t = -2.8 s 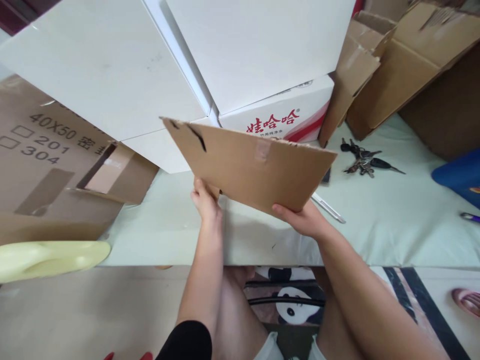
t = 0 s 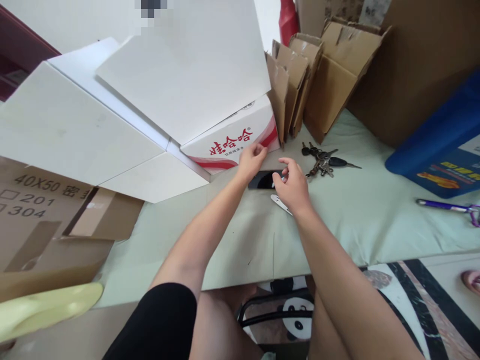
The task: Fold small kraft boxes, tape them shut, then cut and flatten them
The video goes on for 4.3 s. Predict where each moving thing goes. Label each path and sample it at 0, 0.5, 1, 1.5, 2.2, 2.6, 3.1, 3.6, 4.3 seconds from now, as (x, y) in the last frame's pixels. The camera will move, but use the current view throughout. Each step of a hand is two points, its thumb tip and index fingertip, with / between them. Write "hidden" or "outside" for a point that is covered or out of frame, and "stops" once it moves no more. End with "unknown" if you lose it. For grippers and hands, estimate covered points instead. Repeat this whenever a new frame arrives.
small kraft box: (103, 214) (103, 214) (103, 221) (101, 228) (203, 225) (216, 230) (218, 233) (217, 226) (223, 223)
left hand: (265, 150)/(264, 156) (174, 222)/(174, 224) (98, 232)/(85, 232) (87, 240)/(79, 250) (153, 248)/(150, 253) (173, 234)/(181, 240) (179, 239)/(183, 235) (175, 254)/(178, 212) (168, 226)/(193, 222)
right hand: (277, 174)/(277, 161) (228, 225)/(224, 215) (225, 241)/(224, 234) (225, 241)/(224, 234) (235, 198)/(236, 190) (246, 208)/(250, 204) (253, 222)/(238, 218) (250, 214)/(233, 196) (233, 219)/(236, 202)

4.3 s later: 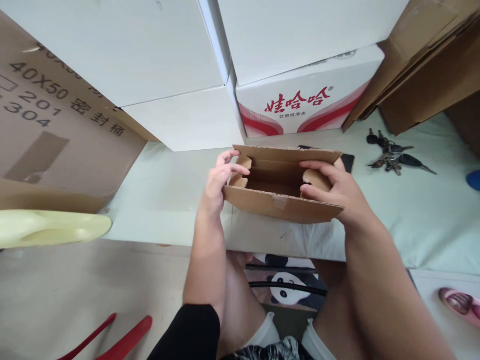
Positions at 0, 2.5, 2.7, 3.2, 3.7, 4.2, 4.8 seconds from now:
small kraft box: (283, 186) (295, 195) (291, 194) (296, 192) (305, 192) (300, 191) (292, 192)
white utility knife: hidden hidden hidden hidden hidden (433, 164) (366, 189)
right hand: (298, 184)/(298, 167) (333, 170)/(329, 154) (321, 174)/(322, 158) (315, 181)/(319, 155) (332, 188)/(331, 182) (421, 155)/(435, 162) (338, 183)/(337, 185)

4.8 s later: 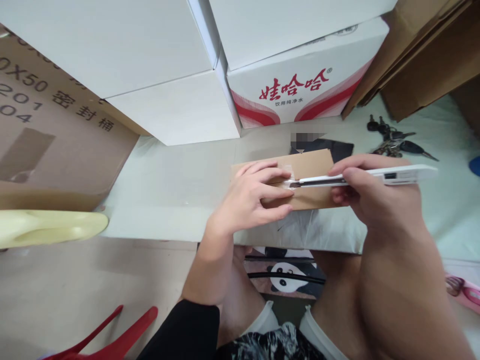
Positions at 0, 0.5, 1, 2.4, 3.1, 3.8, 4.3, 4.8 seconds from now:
small kraft box: (285, 183) (285, 182) (286, 182) (293, 180) (284, 199) (291, 191) (287, 193) (301, 184)
white utility knife: (364, 178) (347, 179) (344, 183) (440, 176) hidden hidden hidden hidden
left hand: (289, 207)/(295, 198) (289, 207)/(293, 198) (288, 205)/(292, 199) (287, 199)/(291, 194) (240, 186)/(250, 182) (248, 168)/(225, 165) (254, 181)/(257, 185) (226, 190)/(233, 181)
right hand: (334, 172)/(333, 175) (318, 181)/(317, 181) (314, 184)/(317, 187) (408, 161)/(426, 151) (329, 176)/(325, 169) (332, 162)/(363, 181) (339, 177)/(307, 190) (412, 174)/(355, 185)

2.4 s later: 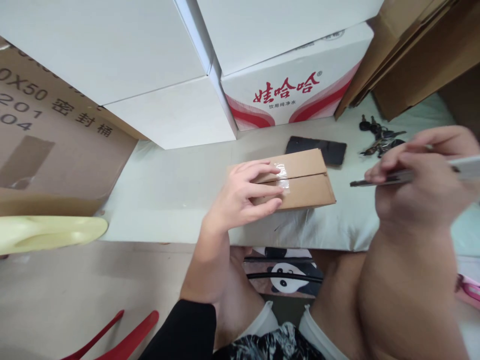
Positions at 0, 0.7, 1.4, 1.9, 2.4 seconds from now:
small kraft box: (285, 181) (279, 199) (283, 192) (279, 193) (291, 184)
left hand: (279, 199)/(284, 195) (234, 187)/(244, 183) (241, 170)/(220, 168) (247, 182)/(252, 187) (219, 192)/(227, 183)
right hand: (391, 160)/(406, 150) (323, 176)/(319, 169) (321, 162)/(351, 180) (326, 177)/(300, 190) (392, 173)/(344, 184)

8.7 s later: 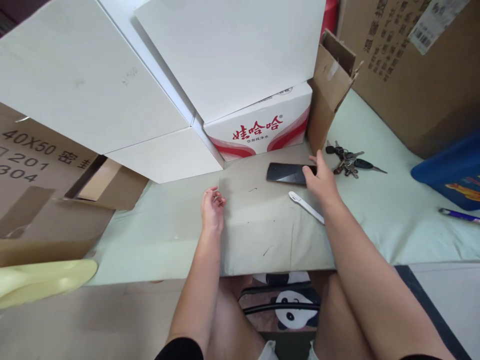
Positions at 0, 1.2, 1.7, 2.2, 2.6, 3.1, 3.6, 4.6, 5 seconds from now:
small kraft box: (109, 184) (110, 190) (106, 204) (161, 207) (226, 200) (227, 201) (225, 211) (247, 197) (247, 205)
left hand: (212, 188)/(214, 190) (100, 203)/(93, 204) (74, 233)/(76, 230) (115, 229)/(117, 225) (193, 193)/(197, 195) unknown
right hand: (305, 166)/(315, 148) (245, 230)/(240, 221) (245, 229)/(241, 220) (244, 213)/(241, 201) (264, 192)/(268, 170) (279, 186)/(270, 185) (280, 200)/(266, 199) (273, 182)/(278, 167) (292, 207)/(288, 171)

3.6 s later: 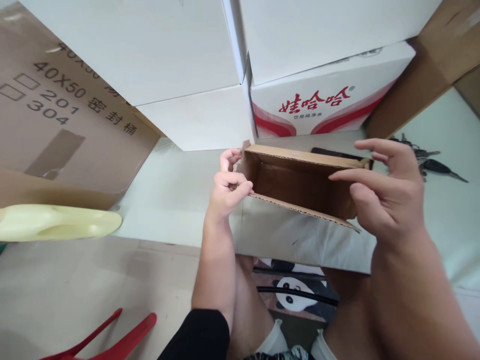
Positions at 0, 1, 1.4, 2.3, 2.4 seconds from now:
small kraft box: (300, 185) (327, 172) (328, 183) (308, 184) (311, 185)
left hand: (256, 180)/(246, 195) (276, 182)/(269, 182) (280, 172)/(259, 160) (265, 160)/(263, 158) (262, 162)/(263, 158)
right hand: (354, 186)/(332, 182) (337, 163)/(349, 146) (374, 196)/(368, 153) (310, 226)/(324, 194) (322, 213)/(332, 186)

